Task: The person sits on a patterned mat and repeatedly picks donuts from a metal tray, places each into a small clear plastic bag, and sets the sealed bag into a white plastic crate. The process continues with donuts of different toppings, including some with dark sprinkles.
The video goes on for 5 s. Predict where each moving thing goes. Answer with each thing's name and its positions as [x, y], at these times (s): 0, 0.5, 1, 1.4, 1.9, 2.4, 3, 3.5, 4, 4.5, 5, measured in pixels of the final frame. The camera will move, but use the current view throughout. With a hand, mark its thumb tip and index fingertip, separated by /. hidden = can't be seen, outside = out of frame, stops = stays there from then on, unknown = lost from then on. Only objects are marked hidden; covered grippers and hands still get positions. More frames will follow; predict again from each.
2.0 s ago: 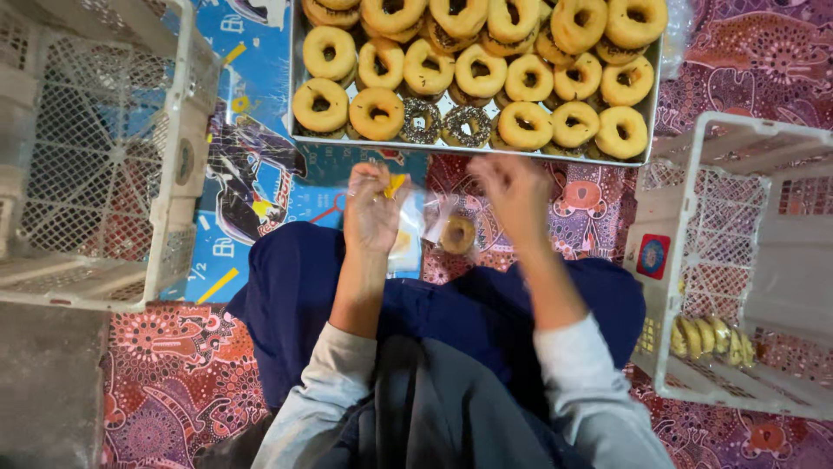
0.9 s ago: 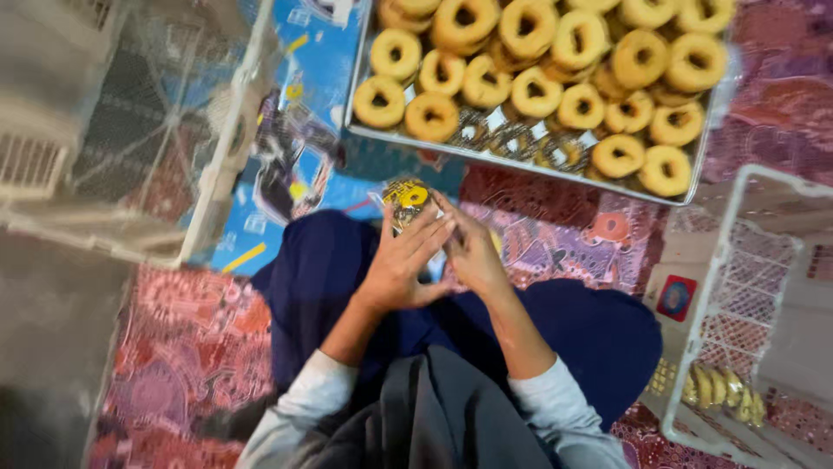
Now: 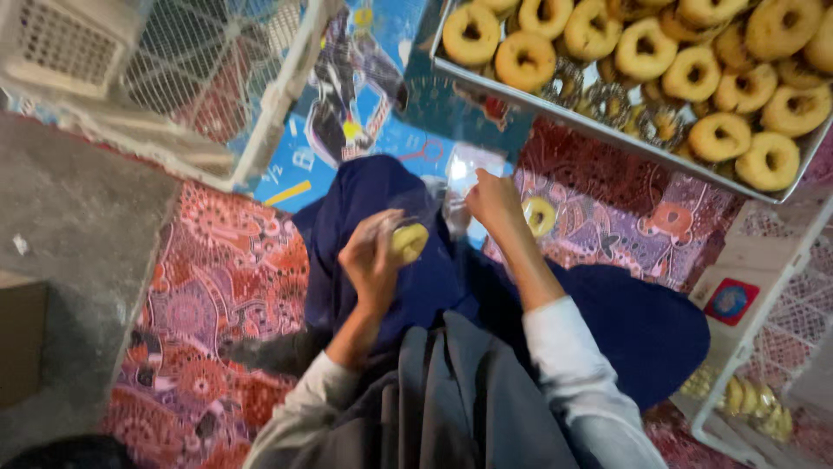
donut wrapped in clear plastic: [538, 216] [538, 216] [538, 216] [537, 214] [564, 220] [789, 343] hidden hidden hidden hidden hidden
donut with dark sprinkles: [407, 242] [400, 224] [400, 218] [535, 210] [558, 206] [803, 345] hidden hidden hidden hidden hidden
clear plastic bag with yellow logo: [410, 233] [404, 215] [400, 216] [535, 210] [559, 206] [803, 345] hidden hidden hidden hidden hidden
donut with dark sprinkles: [720, 135] [720, 135] [720, 135] [720, 135] [720, 135] [720, 135] [720, 135] [720, 135] [720, 135] [654, 190] [590, 143]
clear plastic bag with yellow logo: hidden hidden hidden hidden hidden [464, 178] [537, 201] [585, 197] [586, 146] [549, 118] [592, 95]
left hand: [389, 222]/[394, 212] [364, 200]/[382, 197] [381, 223]/[377, 229] [518, 195]/[503, 188] [549, 217]/[546, 209] [465, 159]/[467, 141] [533, 197]/[544, 183] [572, 183]/[579, 166] [586, 90]/[575, 88] [521, 85]/[550, 85] [558, 99]/[604, 96]
right hand: [457, 196]/[451, 171] [427, 206]/[412, 200] [430, 223]/[432, 230] [546, 205]/[548, 206] [559, 212]/[562, 195] [772, 330]/[825, 343] [551, 185]/[557, 165] [591, 209]/[604, 175] [651, 142]/[664, 131] [667, 200]/[704, 149] [592, 171]/[640, 128]

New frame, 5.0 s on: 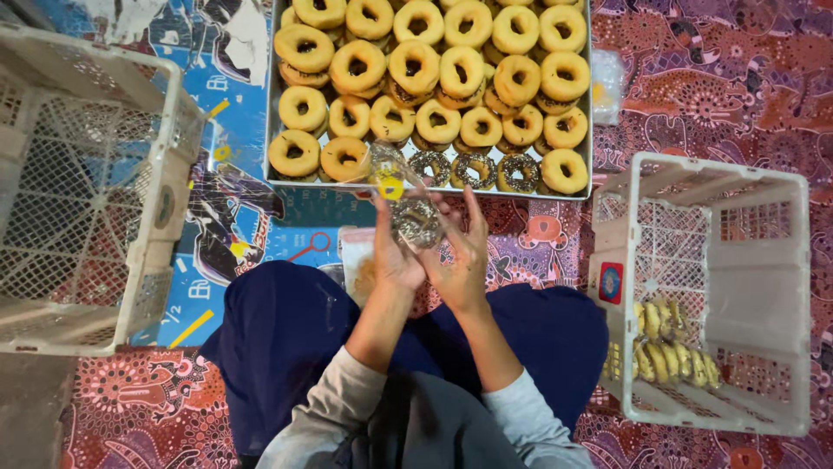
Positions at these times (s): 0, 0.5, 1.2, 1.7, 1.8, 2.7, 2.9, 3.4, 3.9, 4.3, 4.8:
donut with dark sprinkles: [418, 220] [400, 210] [301, 341] [310, 341] [296, 347] [296, 342] [329, 316] [429, 272] stops
clear plastic bag with yellow logo: [397, 189] [393, 191] [300, 328] [305, 334] [298, 336] [291, 338] [328, 316] [429, 268] [429, 271] stops
clear plastic bag with yellow logo: hidden hidden hidden hidden hidden hidden hidden [383, 274] [367, 296] [362, 285] [335, 255]
left hand: [376, 198]/[417, 183] [409, 255]/[405, 247] [284, 327]/[298, 318] [286, 341]/[291, 331] [274, 340]/[281, 330] [266, 350]/[272, 359] [319, 331]/[316, 335] [400, 237]/[399, 236] [337, 263]/[340, 261] [342, 267]/[339, 261] [332, 259]/[306, 237]
right hand: [419, 244]/[432, 205] [413, 235]/[423, 197] [309, 337]/[307, 328] [314, 304]/[299, 283] [338, 287]/[330, 264] [318, 328]/[328, 333] [358, 315]/[368, 310] [445, 258]/[452, 241] [389, 263]/[398, 261] [368, 270]/[364, 256] [351, 283]/[344, 265]

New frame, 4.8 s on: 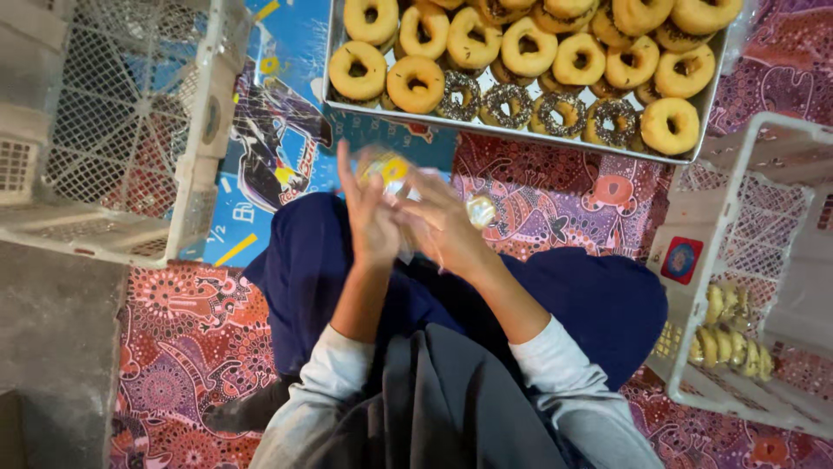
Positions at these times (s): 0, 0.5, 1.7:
golden-brown donut: [415, 85] [419, 79] [338, 224]
clear plastic bag with yellow logo: [389, 180] [327, 163] [335, 220]
left hand: [388, 184]/[359, 154] [283, 155]/[308, 147] [379, 260]/[363, 243]
right hand: [403, 213]/[398, 192] [404, 99]/[443, 46] [371, 236]/[368, 207]

